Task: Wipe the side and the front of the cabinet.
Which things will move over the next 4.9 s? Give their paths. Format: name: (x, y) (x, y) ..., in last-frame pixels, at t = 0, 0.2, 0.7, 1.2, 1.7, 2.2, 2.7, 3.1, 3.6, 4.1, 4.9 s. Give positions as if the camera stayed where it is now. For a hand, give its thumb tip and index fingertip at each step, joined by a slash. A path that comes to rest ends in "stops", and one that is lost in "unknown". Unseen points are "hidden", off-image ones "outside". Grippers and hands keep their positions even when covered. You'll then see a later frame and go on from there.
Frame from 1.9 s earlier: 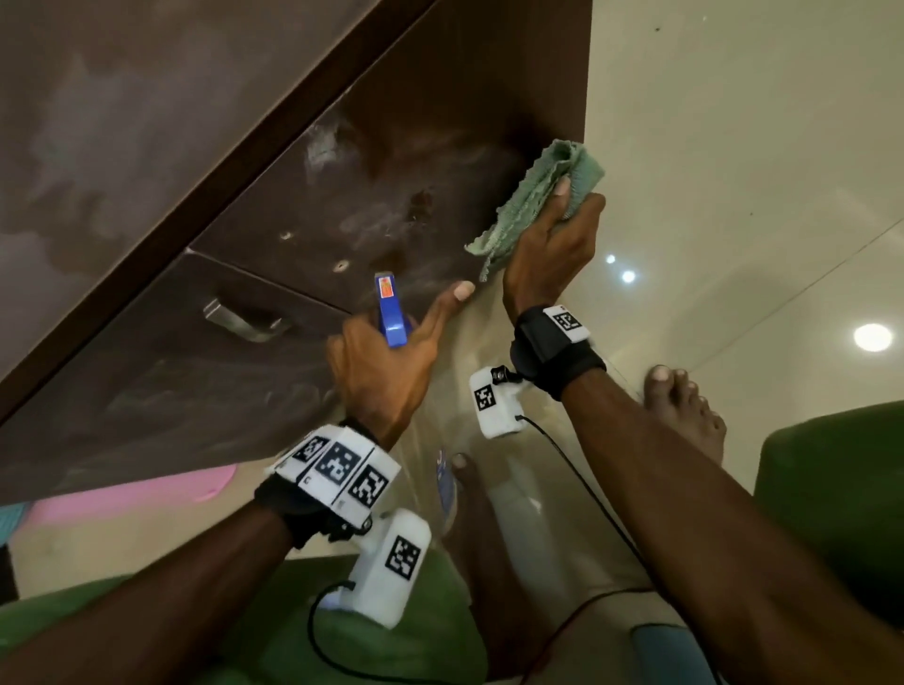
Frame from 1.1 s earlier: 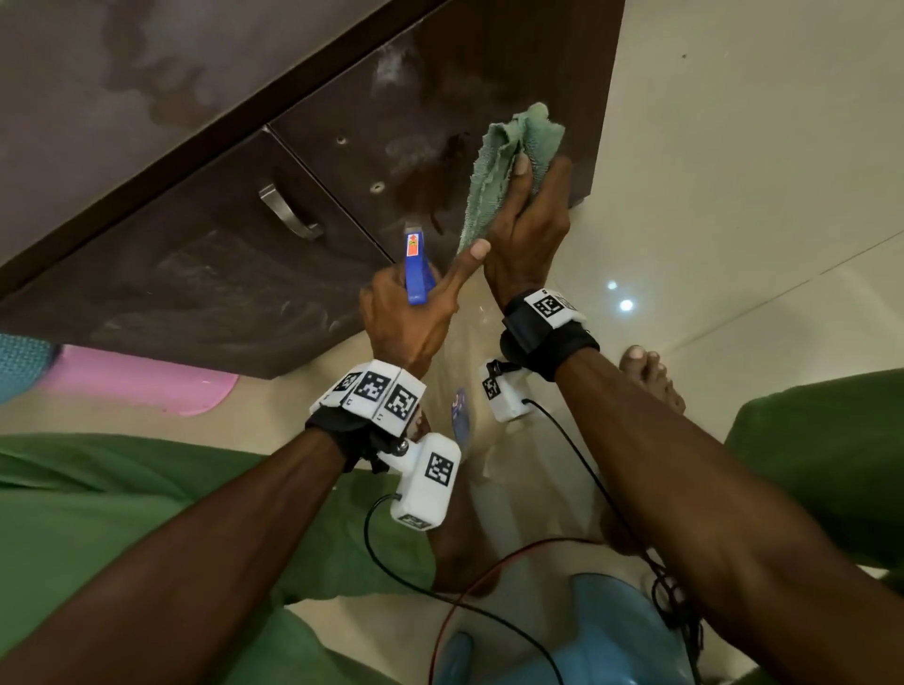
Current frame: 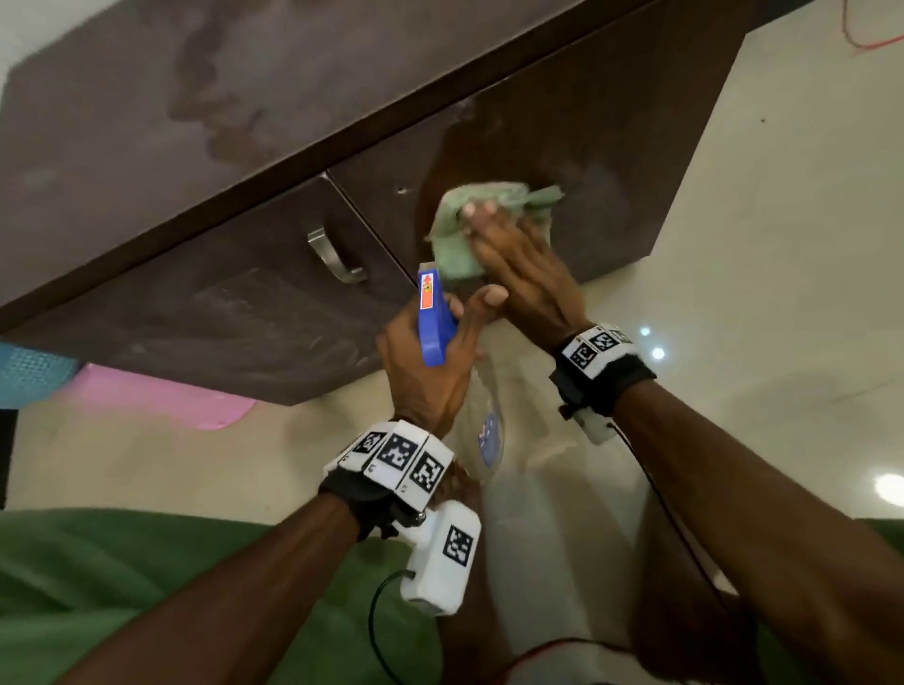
green cleaning cloth: (477, 219) (452, 171) (376, 173) (462, 114) (555, 138) (551, 149) (632, 150) (642, 171) (624, 251) (732, 103) (497, 317)
clear spray bottle with blue nozzle: (434, 322) (412, 330) (376, 330) (389, 320) (406, 282) (420, 278) (531, 224) (525, 229) (497, 250) (524, 243) (470, 273)
left hand: (493, 291)/(465, 320) (452, 292)/(445, 321) (412, 283)/(419, 328) (414, 274)/(424, 318) (436, 238)/(434, 287) (449, 239)/(445, 284) (572, 160)/(550, 258) (586, 203)/(536, 255) (557, 223)/(507, 274) (583, 219)/(529, 269) (529, 246)/(486, 293)
right hand: (484, 255)/(478, 214) (420, 233)/(428, 173) (382, 229)/(336, 183) (451, 171)/(447, 111) (501, 178)/(549, 145) (515, 189)/(539, 152) (607, 167)/(637, 146) (608, 186)/(649, 177) (640, 239)/(624, 258) (720, 107)/(712, 94) (556, 278)/(519, 305)

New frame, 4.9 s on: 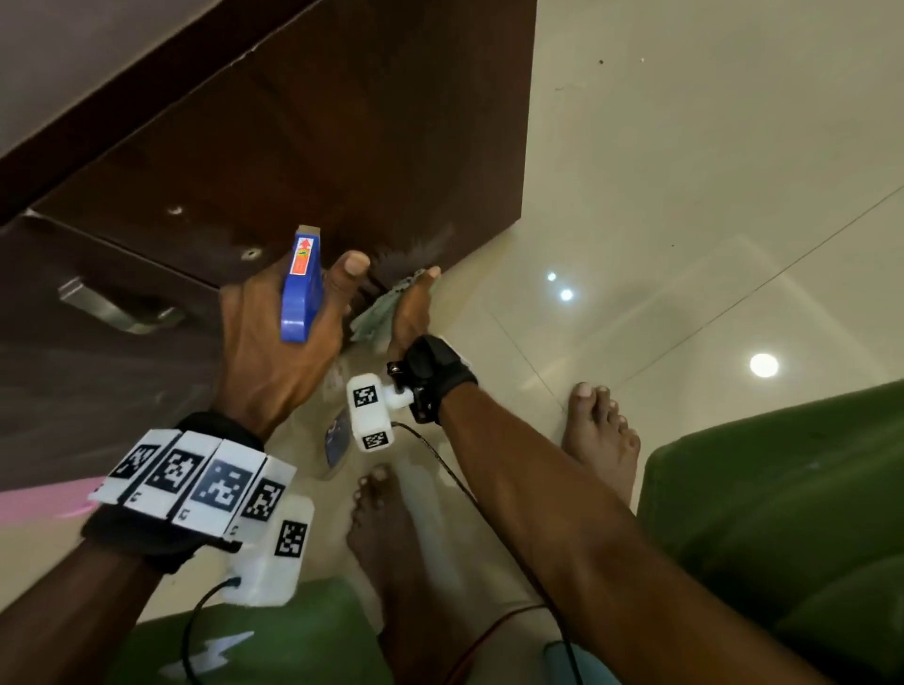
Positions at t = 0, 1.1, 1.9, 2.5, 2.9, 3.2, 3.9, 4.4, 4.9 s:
green cleaning cloth: (384, 311) (351, 278) (250, 272) (235, 249) (224, 231) (220, 225) (339, 293) (378, 295) (167, 273)
clear spray bottle with blue nozzle: (301, 292) (246, 354) (213, 367) (189, 412) (202, 381) (202, 383) (254, 357) (262, 356) (120, 461)
left hand: (353, 253)/(337, 306) (271, 328)/(286, 344) (263, 335)/(247, 359) (210, 369)/(237, 394) (238, 332)/(237, 382) (225, 332)/(235, 375) (266, 339)/(284, 348) (285, 334)/(314, 358) (135, 412)/(166, 420)
right hand: (432, 259)/(409, 291) (331, 318)/(328, 279) (261, 301)/(254, 270) unknown

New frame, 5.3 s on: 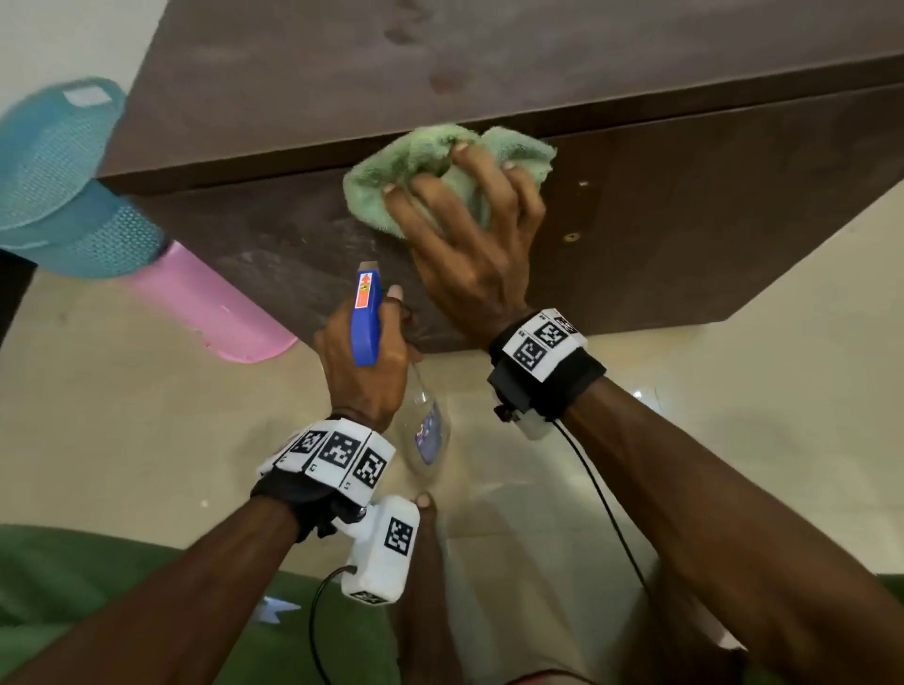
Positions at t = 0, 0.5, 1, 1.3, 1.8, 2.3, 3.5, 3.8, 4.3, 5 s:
green cleaning cloth: (441, 169) (456, 108) (249, 212) (176, 188) (198, 209) (211, 215) (334, 340) (311, 314) (365, 304) (387, 198)
clear spray bottle with blue nozzle: (366, 322) (301, 333) (227, 330) (252, 359) (239, 376) (223, 384) (270, 372) (256, 371) (299, 355) (341, 355)
left hand: (392, 291)/(390, 336) (320, 292)/(345, 328) (236, 299)/(275, 325) (256, 334)/(289, 354) (240, 356)/(274, 370) (221, 362)/(257, 381) (280, 348)/(313, 366) (271, 353)/(306, 368) (316, 337)/(339, 353) (359, 342)/(377, 349)
right hand: (404, 222)/(399, 192) (446, 174)/(445, 98) (277, 277)/(232, 242) (197, 240)/(130, 216) (212, 258)/(180, 241) (220, 295)/(225, 278) (377, 386)/(369, 383) (335, 327)/(299, 315) (381, 322)/(353, 311) (407, 231)/(377, 201)

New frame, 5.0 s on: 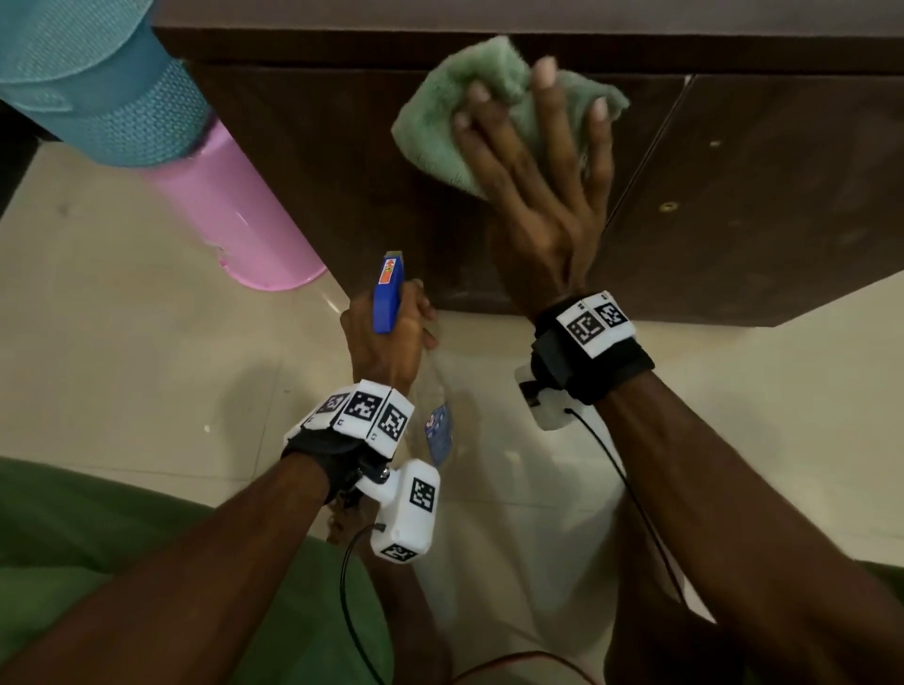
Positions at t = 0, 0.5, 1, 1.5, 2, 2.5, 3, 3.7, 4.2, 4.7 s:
green cleaning cloth: (487, 120) (427, 151) (507, 119) (555, 243) (581, 228) (504, 257) (429, 275) (426, 261) (478, 270) (540, 280)
clear spray bottle with blue nozzle: (387, 297) (397, 300) (400, 312) (427, 300) (453, 288) (437, 288) (380, 306) (363, 318) (383, 318) (437, 317)
left hand: (407, 285)/(428, 296) (420, 285)/(441, 299) (423, 300)/(441, 317) (447, 293)/(470, 307) (472, 281)/(496, 294) (457, 276)/(481, 296) (396, 281)/(391, 309) (386, 318)/(388, 333) (405, 316)/(413, 339) (487, 280)/(458, 336)
right hand: (498, 165)/(476, 121) (434, 199)/(403, 159) (512, 167)/(486, 125) (584, 265)/(577, 229) (578, 243)/(592, 231) (505, 276)/(516, 252) (410, 316)/(393, 291) (425, 295)/(415, 292) unknown

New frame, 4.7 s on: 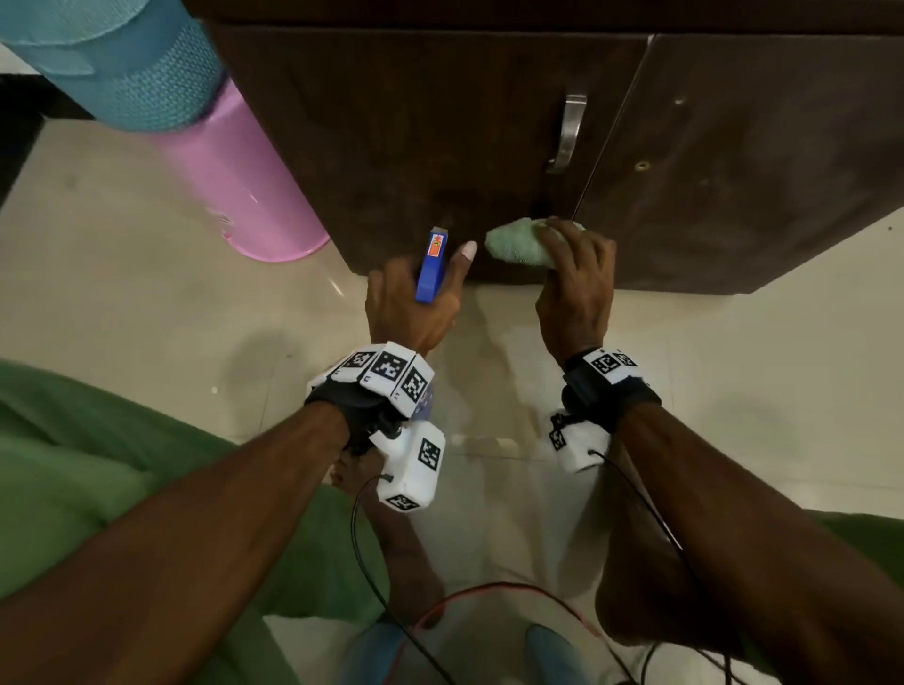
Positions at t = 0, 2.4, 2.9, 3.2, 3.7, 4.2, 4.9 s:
green cleaning cloth: (527, 242) (403, 261) (331, 218) (271, 107) (374, 167) (473, 210) (494, 208)
clear spray bottle with blue nozzle: (431, 270) (333, 273) (327, 258) (311, 261) (358, 250) (403, 253) (449, 266)
left hand: (476, 232)/(450, 291) (343, 224)/(379, 277) (322, 206)/(369, 260) (302, 207)/(360, 264) (356, 201)/(400, 251) (415, 207)/(441, 259) (471, 217)/(492, 253)
right hand: (563, 260)/(543, 229) (425, 319)/(436, 308) (381, 231)/(361, 226) (329, 178)/(289, 129) (428, 210)/(394, 170) (513, 217)/(487, 191) (509, 228)/(512, 197)

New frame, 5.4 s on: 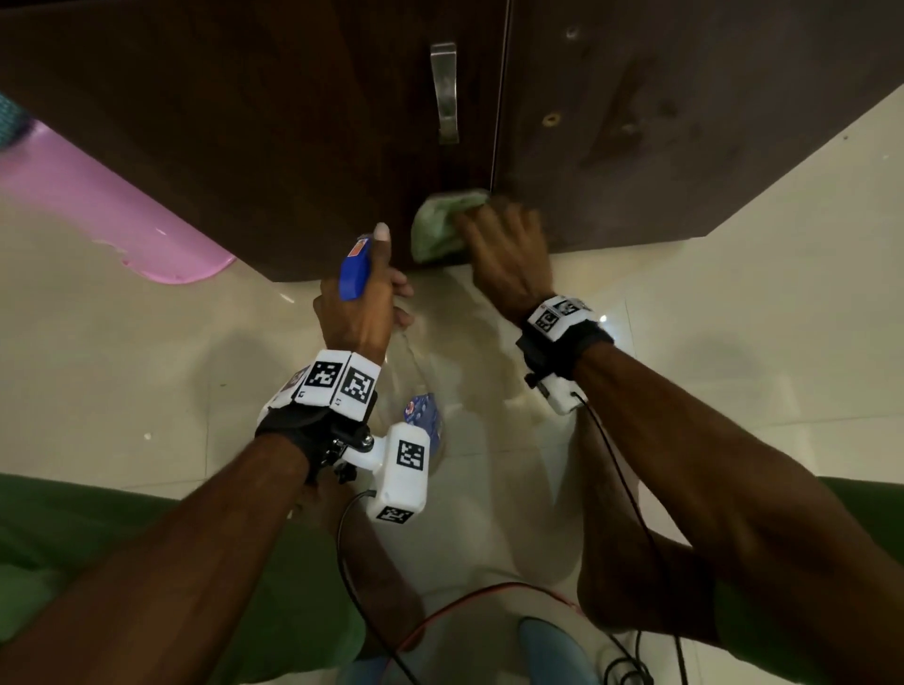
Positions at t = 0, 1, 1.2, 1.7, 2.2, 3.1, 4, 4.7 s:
green cleaning cloth: (445, 223) (276, 260) (254, 274) (327, 65) (477, 51) (437, 108) (466, 94) (466, 166)
clear spray bottle with blue nozzle: (356, 271) (247, 306) (236, 309) (246, 260) (302, 256) (337, 232) (341, 225) (349, 222)
left hand: (381, 226)/(403, 268) (279, 280)/(295, 294) (267, 280)/(283, 295) (264, 210)/(295, 249) (334, 210)/(357, 253) (368, 194)/(385, 227) (372, 191)/(388, 214) (386, 187)/(401, 233)
right hand: (472, 233)/(456, 207) (289, 290)/(287, 270) (286, 306)/(280, 300) (323, 127)/(338, 62) (480, 76)/(526, 47) (392, 111)/(464, 96) (422, 121)/(479, 80) (451, 204)/(471, 163)

